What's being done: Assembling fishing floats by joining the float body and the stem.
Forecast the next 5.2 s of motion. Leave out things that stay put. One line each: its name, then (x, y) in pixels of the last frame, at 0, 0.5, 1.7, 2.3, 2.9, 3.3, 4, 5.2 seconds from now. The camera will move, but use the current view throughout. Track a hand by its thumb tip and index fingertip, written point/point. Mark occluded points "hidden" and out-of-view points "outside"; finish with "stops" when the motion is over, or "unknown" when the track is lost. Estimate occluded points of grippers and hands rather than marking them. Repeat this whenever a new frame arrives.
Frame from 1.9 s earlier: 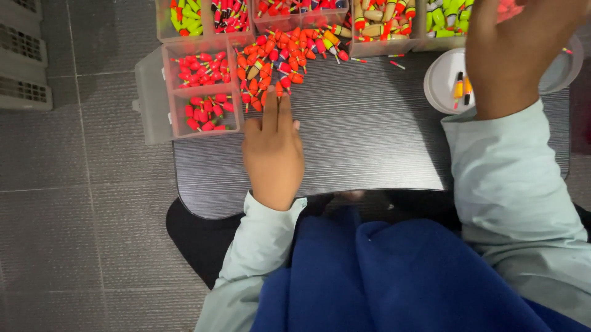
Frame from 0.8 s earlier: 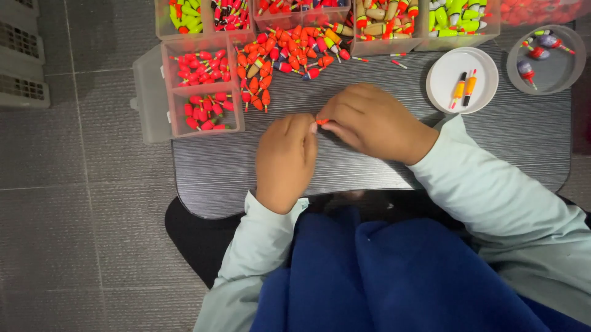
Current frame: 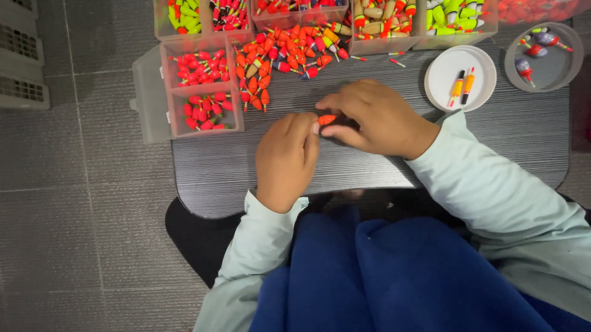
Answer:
orange fishing float: (256, 103) (256, 103) (256, 103) (264, 94) (276, 93) (314, 122) (325, 120) (329, 123)
left hand: (314, 122)/(316, 122) (314, 123)/(316, 122) (287, 114)/(267, 86) (288, 113)/(272, 89) (290, 118)/(281, 96) (304, 123)/(303, 113) (315, 121)/(314, 119) (317, 124)/(319, 123)

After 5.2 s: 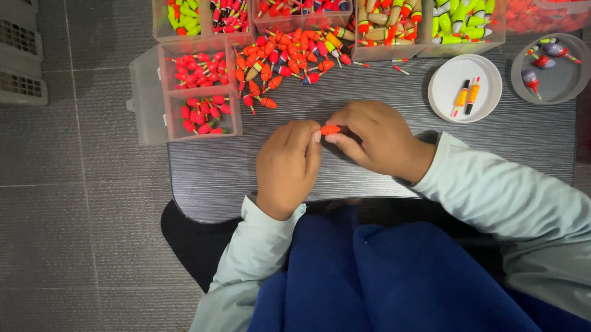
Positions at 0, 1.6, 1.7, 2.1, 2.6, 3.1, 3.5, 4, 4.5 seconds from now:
red and blue fishing float: (312, 78) (312, 78) (312, 78) (315, 98) (319, 123) stops
left hand: (317, 131)/(319, 129) (310, 131)/(314, 129) (310, 132)/(313, 129) (308, 129)/(307, 126) (304, 129)/(308, 127) (307, 130)/(310, 132) (306, 130)/(310, 132) (306, 130)/(311, 129) (304, 126)/(309, 125)

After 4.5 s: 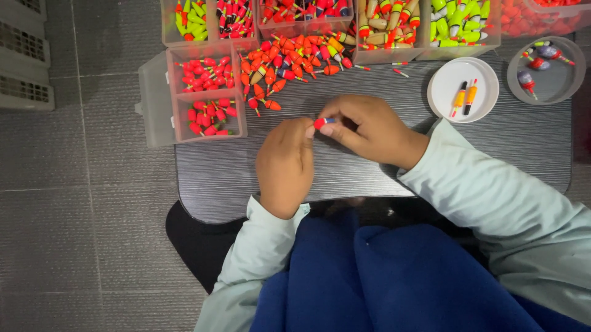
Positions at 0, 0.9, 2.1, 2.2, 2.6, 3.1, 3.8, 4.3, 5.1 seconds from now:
red and blue fishing float: (286, 74) (286, 74) (289, 81) (297, 89) (330, 126) (330, 129) (330, 131) (330, 130) hidden
left hand: (308, 126)/(313, 125) (308, 126)/(312, 129) (301, 131)/(301, 124) (299, 128)/(293, 115) (315, 132)/(318, 129) (316, 131)/(319, 131) (316, 132)/(320, 134) (316, 132)/(320, 134) (313, 132)/(303, 110)
right hand: (322, 129)/(321, 115) (322, 132)/(320, 113) (290, 86)/(293, 72) (296, 99)/(298, 82) (333, 128)/(332, 119) (332, 131)/(331, 122) (330, 133)/(332, 122) (330, 140)/(330, 120) (310, 15)/(328, 4)

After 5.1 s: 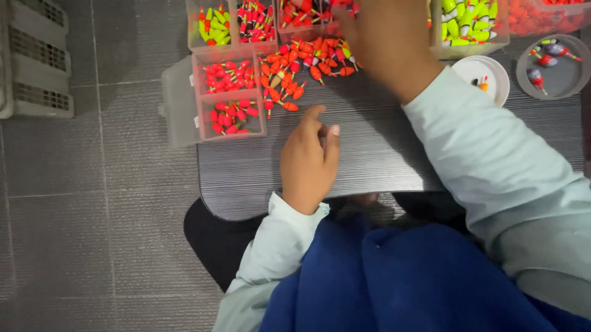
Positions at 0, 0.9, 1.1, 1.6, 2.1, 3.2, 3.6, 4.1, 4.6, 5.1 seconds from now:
red and blue fishing float: hidden (347, 114) (361, 124) (361, 129) (359, 132) (361, 132) (361, 131) (360, 131) (370, 27) hidden
orange fishing float: (346, 71) (346, 71) (346, 71) (346, 71) (346, 71) (346, 71) (346, 71) (346, 71) (346, 71) (343, 107)
left hand: (335, 128)/(324, 108) (332, 127)/(332, 113) (350, 132)/(351, 133) (354, 132)/(355, 135) (350, 132)/(354, 133) (351, 133)/(355, 132) (350, 132)/(354, 130) (349, 131)/(353, 130) (344, 131)/(340, 119) (336, 128)/(329, 113)
right hand: (330, 19)/(347, 8) (342, 122)/(341, 106) (361, 132)/(359, 119) (360, 136)/(360, 120) (358, 135)/(355, 126) (360, 134)/(358, 125) (361, 136)/(358, 124) (359, 138)/(356, 121) (353, 33)/(374, 29) (344, 114)/(346, 104)

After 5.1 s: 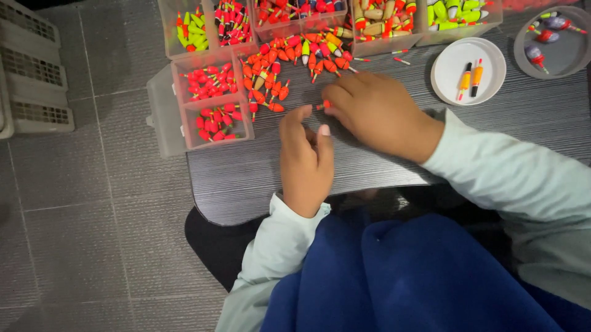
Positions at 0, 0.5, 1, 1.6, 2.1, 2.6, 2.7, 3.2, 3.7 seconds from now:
orange fishing float: (326, 105) (337, 125) (338, 127) (340, 127) (342, 126) (341, 127) (342, 128) hidden hidden
orange fishing float: (275, 107) (275, 107) (275, 107) (275, 107) (275, 107) (275, 107) (275, 107) (288, 115) (301, 124)
left hand: (321, 127)/(313, 112) (322, 125)/(328, 131) (325, 124)/(329, 132) (325, 126)/(330, 131) (328, 126)/(332, 131) (328, 126)/(332, 131) (330, 127)/(334, 133) (293, 127)/(278, 99) (293, 130)/(302, 114)
right hand: (331, 110)/(332, 100) (335, 130)/(333, 120) (337, 135)/(335, 117) (339, 134)/(335, 121) (340, 133)/(335, 118) (340, 134)/(338, 119) (341, 132)/(337, 123) unknown

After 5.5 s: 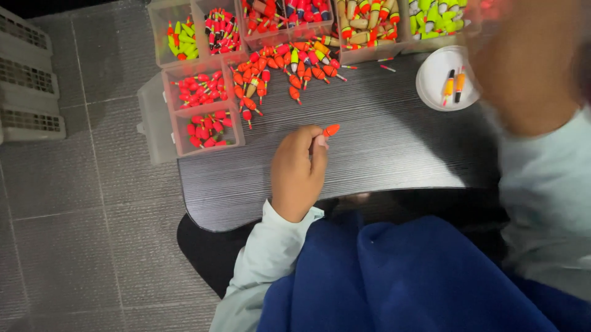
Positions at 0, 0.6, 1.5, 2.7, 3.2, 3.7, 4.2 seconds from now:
orange fishing float: (295, 93) (295, 93) (295, 93) (320, 80) (355, 82) stops
left hand: (320, 137)/(325, 140) (323, 136)/(326, 137) (326, 134)/(329, 136) (312, 98)/(306, 86) (353, 105)/(346, 103) (358, 112)/(350, 99) (352, 106)/(346, 104)
right hand: (429, 62)/(427, 25) (331, 143)/(331, 125) (335, 141)/(335, 127) (386, 70)/(388, 63) (357, 101)/(360, 99) (361, 107)/(361, 104) (361, 106)/(359, 103)

